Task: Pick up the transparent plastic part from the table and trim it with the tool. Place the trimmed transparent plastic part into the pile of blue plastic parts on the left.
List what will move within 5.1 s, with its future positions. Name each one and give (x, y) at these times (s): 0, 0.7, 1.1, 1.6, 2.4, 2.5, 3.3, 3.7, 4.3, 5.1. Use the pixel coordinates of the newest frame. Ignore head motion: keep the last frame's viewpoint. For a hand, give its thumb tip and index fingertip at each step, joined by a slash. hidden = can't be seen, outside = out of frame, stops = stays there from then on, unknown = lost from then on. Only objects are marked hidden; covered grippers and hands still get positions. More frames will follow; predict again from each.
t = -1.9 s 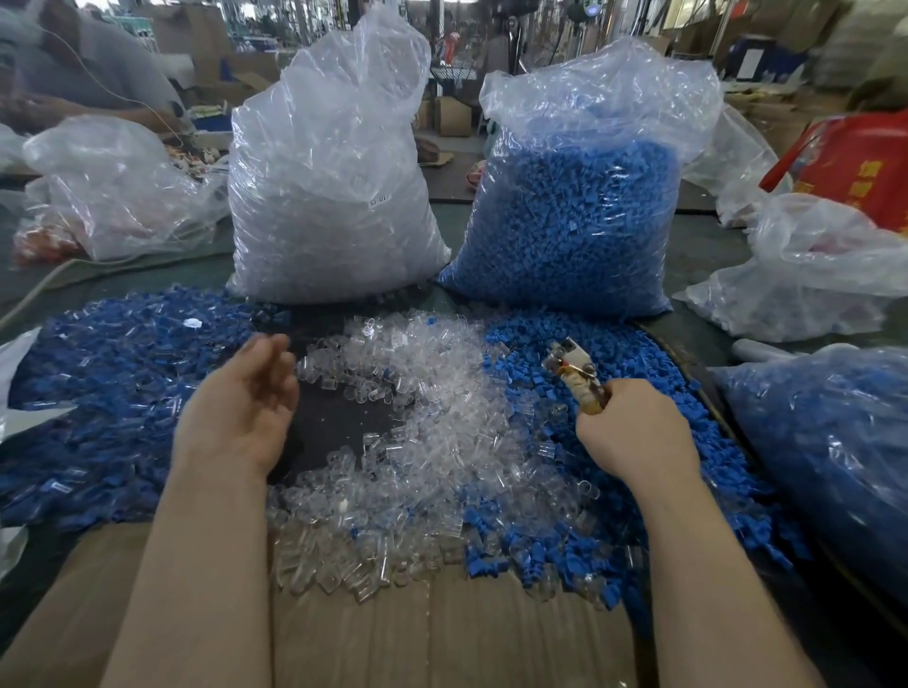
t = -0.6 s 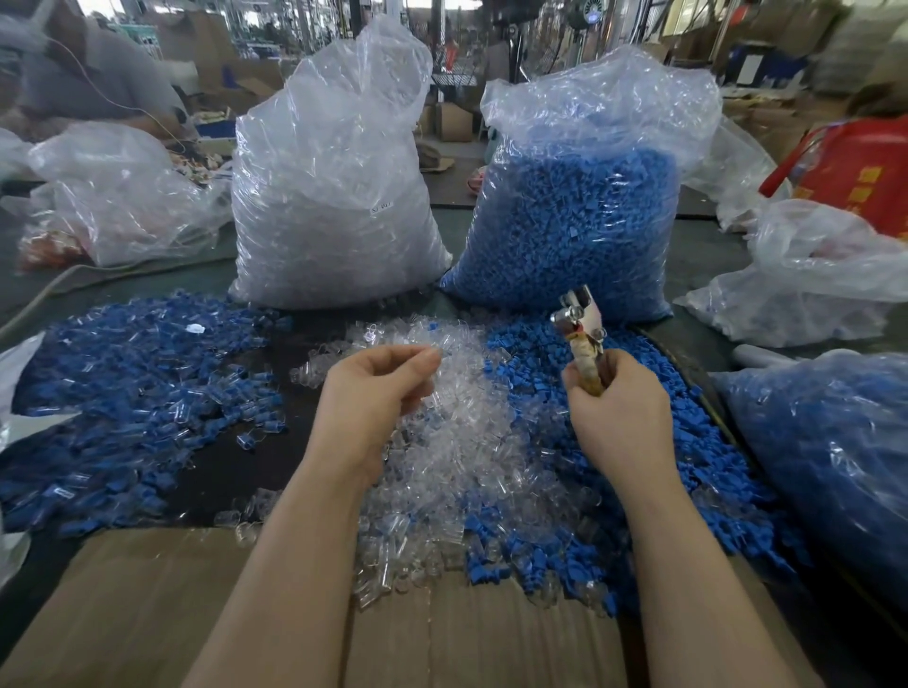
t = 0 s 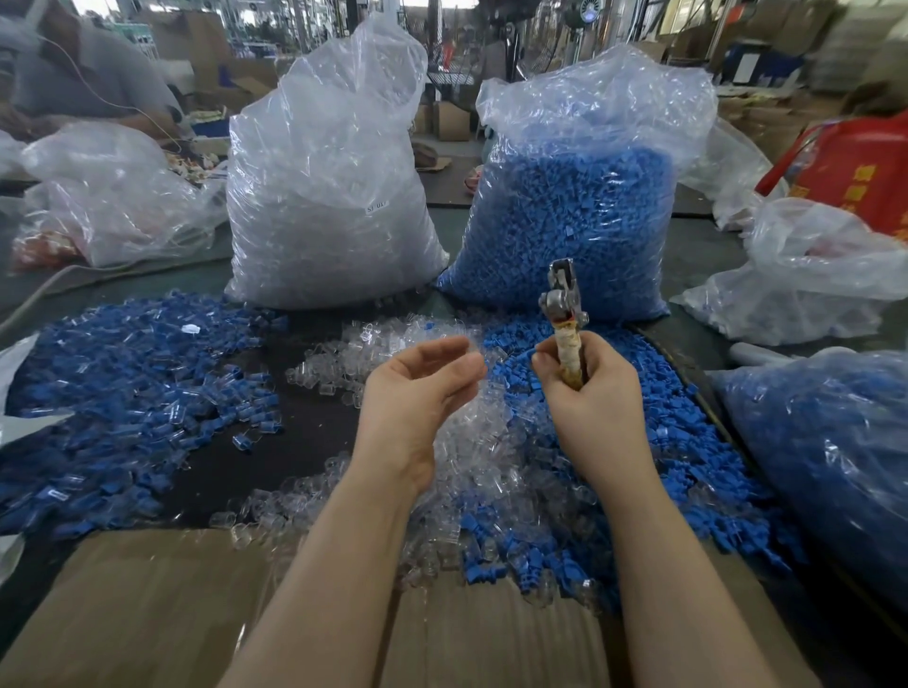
metal pliers with taped handle: (566, 318) (542, 316) (535, 313) (508, 335) (498, 364) (499, 365) (570, 354) (572, 382) (553, 404) (557, 393)
small transparent plastic part: (475, 350) (494, 348) (495, 340) (467, 341) (461, 333) (462, 334) hidden hidden hidden hidden
left hand: (485, 364)/(470, 345) (496, 358)/(489, 350) (495, 353)/(496, 339) (464, 346)/(459, 342) (459, 343)/(457, 336) (459, 343)/(460, 337) (220, 376)/(227, 367) (189, 381)/(199, 368) (387, 418)/(389, 405) (415, 386)/(422, 383)
right hand: (534, 354)/(539, 363) (511, 342)/(521, 362) (504, 342)/(510, 358) (488, 376)/(488, 377) (502, 417)/(492, 417) (506, 418)/(494, 417) (563, 385)/(575, 404) (581, 419)/(590, 429) (559, 428)/(581, 434) (564, 423)/(587, 427)

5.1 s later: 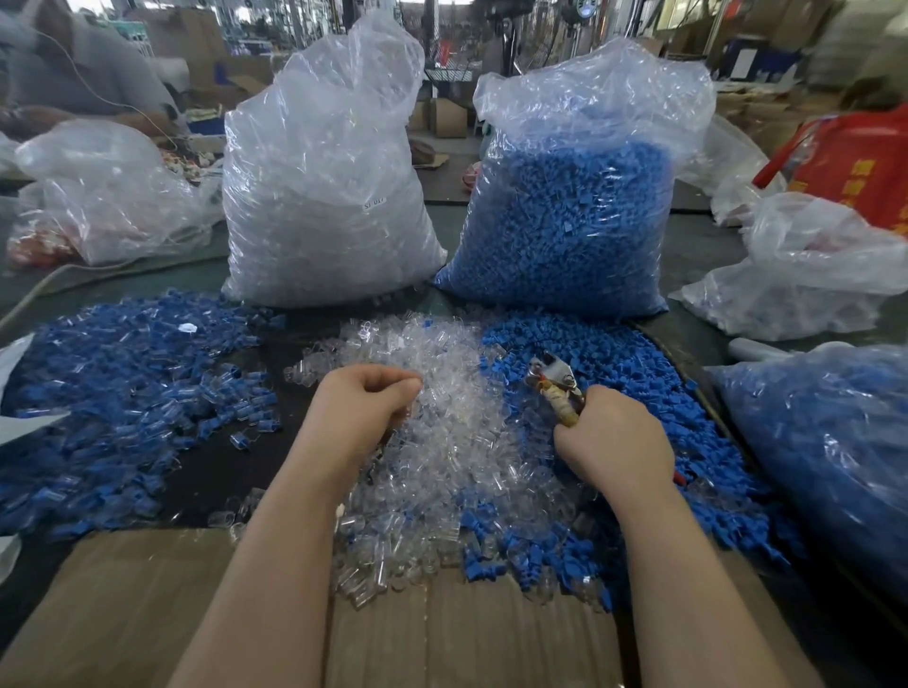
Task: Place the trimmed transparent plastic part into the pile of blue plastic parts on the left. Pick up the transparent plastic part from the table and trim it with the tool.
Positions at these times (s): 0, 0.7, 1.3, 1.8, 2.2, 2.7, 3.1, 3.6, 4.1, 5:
metal pliers with taped handle: (558, 389) (560, 326) (551, 310) (544, 313) (529, 314) (521, 324) (504, 356) (502, 357) (508, 353) (578, 378)
small transparent plastic part: (418, 379) (454, 350) (485, 350) (494, 339) (491, 340) (475, 333) (467, 330) (468, 329) (430, 323) hidden
left hand: (415, 382)/(422, 379) (459, 354)/(446, 361) (481, 356)/(476, 349) (497, 352)/(496, 344) (491, 347)/(488, 343) (468, 339)/(469, 338) (457, 335)/(462, 334) (462, 335)/(465, 334) (422, 335)/(425, 330) (277, 350)/(281, 342)
right hand: (565, 419)/(588, 422) (537, 363)/(541, 369) (507, 345)/(514, 351) (506, 343)/(514, 354) (500, 350)/(502, 361) (495, 365)/(493, 365) (488, 400)/(491, 393) (500, 408)/(492, 403) (505, 397)/(504, 399) (588, 414)/(596, 420)

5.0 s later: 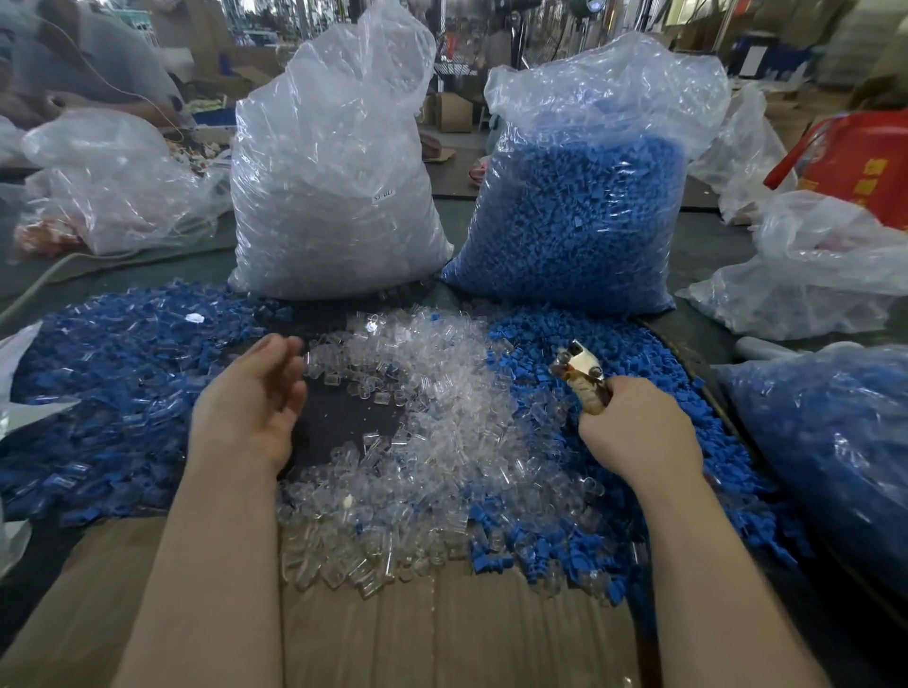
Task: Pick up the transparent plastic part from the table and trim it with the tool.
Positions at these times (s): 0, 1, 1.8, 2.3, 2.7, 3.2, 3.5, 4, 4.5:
metal pliers with taped handle: (582, 376) (572, 381) (579, 330) (570, 321) (560, 320) (548, 318) (538, 319) (533, 316) (530, 323)
small transparent plastic part: hidden hidden (450, 372) (478, 327) (483, 334) (492, 350) (494, 347) (497, 344) (485, 339)
left hand: (283, 343)/(286, 336) (383, 447)/(384, 438) (452, 378)/(431, 362) (488, 327)/(465, 348) (490, 336)/(481, 352) (488, 355)/(481, 344) (490, 354)/(486, 346) (499, 354)/(499, 343) (480, 344)/(476, 341)
right hand: (591, 412)/(599, 418) (591, 420)/(603, 421) (553, 362)/(562, 372) (538, 355)/(540, 357) (529, 356)/(529, 356) (511, 346)/(520, 356) (507, 344)/(519, 357) (505, 343)/(511, 358) (505, 361)/(499, 363)

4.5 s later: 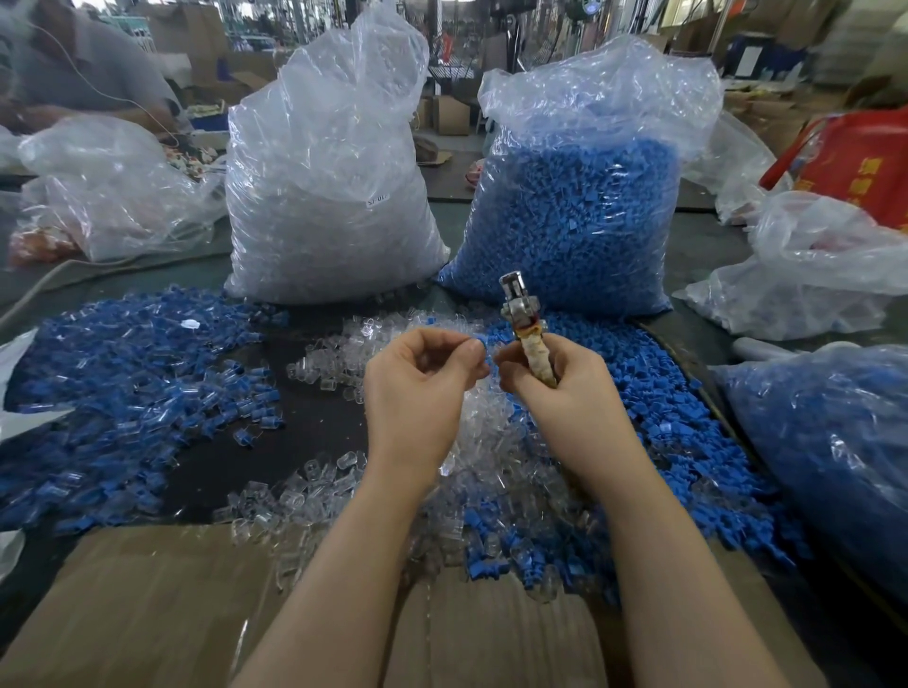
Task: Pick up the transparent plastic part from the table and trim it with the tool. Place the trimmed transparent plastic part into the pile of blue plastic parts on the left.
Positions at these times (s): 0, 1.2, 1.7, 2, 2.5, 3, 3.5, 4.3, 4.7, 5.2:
metal pliers with taped handle: (526, 325) (504, 364) (575, 355) (571, 378) (552, 401) (561, 391) (580, 327) (557, 314) (543, 315) (533, 317)
small transparent plastic part: hidden hidden hidden hidden hidden (406, 392) (465, 350) (504, 348) (498, 339) (498, 347)
left hand: (476, 347)/(472, 344) (460, 345)/(463, 341) (193, 384)/(208, 379) unknown
right hand: (502, 363)/(496, 366) (506, 405)/(495, 405) (570, 383)/(578, 400) (576, 411)/(584, 424) (569, 430)/(579, 431) (580, 428)/(591, 427) (555, 352)/(558, 355) (517, 336)/(523, 339) (510, 337)/(519, 345) (507, 350)/(510, 352)

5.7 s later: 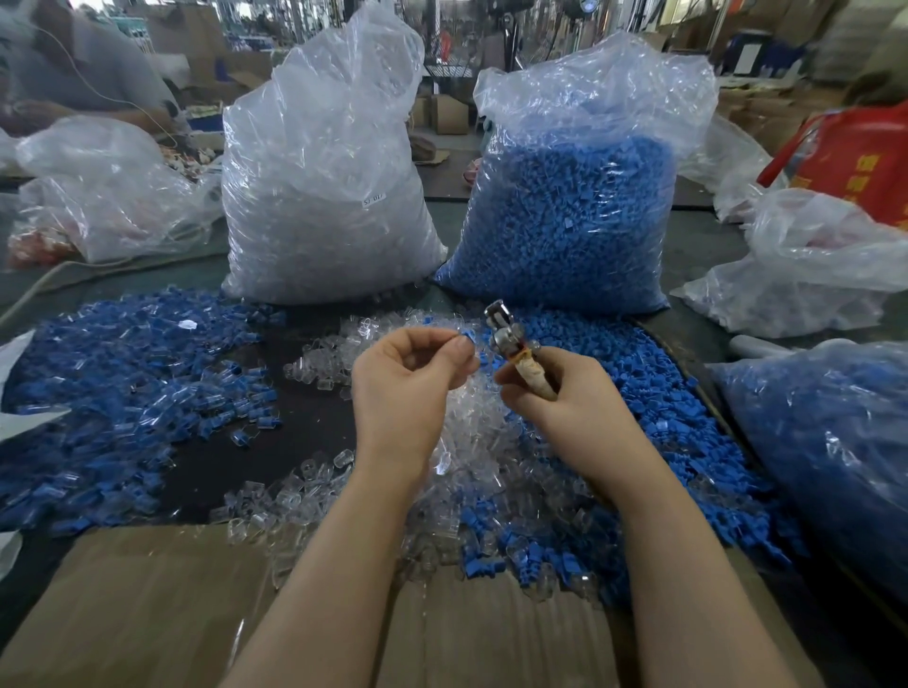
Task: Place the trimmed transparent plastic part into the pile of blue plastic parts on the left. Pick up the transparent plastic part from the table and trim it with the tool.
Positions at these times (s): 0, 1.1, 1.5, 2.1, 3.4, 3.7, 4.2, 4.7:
metal pliers with taped handle: (518, 349) (504, 365) (541, 352) (566, 377) (556, 340) (544, 326) (539, 321) (530, 324)
small transparent plastic part: (470, 338) (472, 341) (302, 334) hidden hidden hidden hidden hidden
small transparent plastic part: hidden hidden hidden hidden (447, 344) (469, 346) (489, 353) (488, 351)
left hand: (465, 345)/(460, 338) (469, 349)/(467, 342) (307, 341)/(307, 337) (185, 377)/(181, 370) (444, 343)/(441, 364) (462, 344)/(460, 348) (483, 358)/(481, 351) (487, 357)/(494, 347)
right hand: (504, 385)/(496, 381) (515, 405)/(496, 411) (538, 383)/(537, 389) (572, 408)/(583, 422) (528, 372)/(538, 368) (513, 362)/(509, 352) (499, 352)/(503, 346) (503, 357)/(494, 346)

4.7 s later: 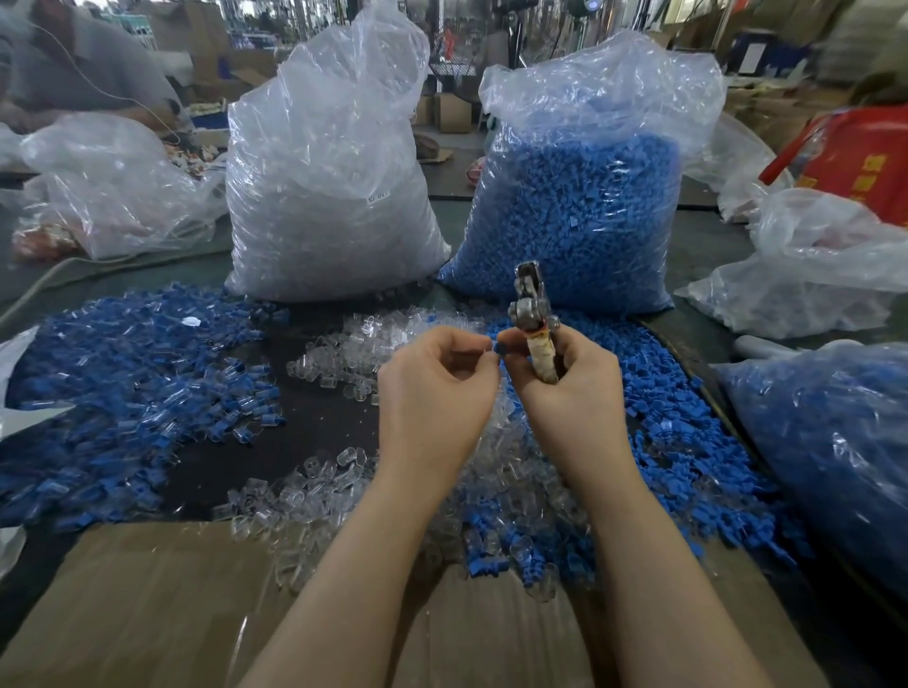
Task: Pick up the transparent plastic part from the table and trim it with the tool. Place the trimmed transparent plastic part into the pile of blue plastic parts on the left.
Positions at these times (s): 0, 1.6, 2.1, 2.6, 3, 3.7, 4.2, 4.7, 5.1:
metal pliers with taped handle: (535, 321) (505, 359) (585, 353) (566, 386) (556, 398) (568, 363) (557, 321) (552, 320) (542, 320)
small transparent plastic part: (492, 348) (472, 329) hidden hidden hidden hidden hidden hidden hidden
small transparent plastic part: hidden hidden hidden hidden hidden (408, 379) (487, 348) (504, 349) (505, 346)
left hand: (491, 354)/(498, 344) (464, 340)/(468, 331) (202, 373)/(207, 367) (215, 348)/(222, 340) (380, 401)/(385, 376) (407, 380)/(413, 371) (481, 354)/(477, 346) (502, 358)/(502, 351) (506, 355)/(505, 349)
right hand: (507, 354)/(498, 342) (502, 394)/(493, 395) (583, 379)/(592, 395) (577, 421)/(584, 422) (570, 429)/(580, 426) (561, 391)/(573, 394) (523, 352)/(517, 343) (513, 346)/(521, 346) (512, 352)/(509, 344)

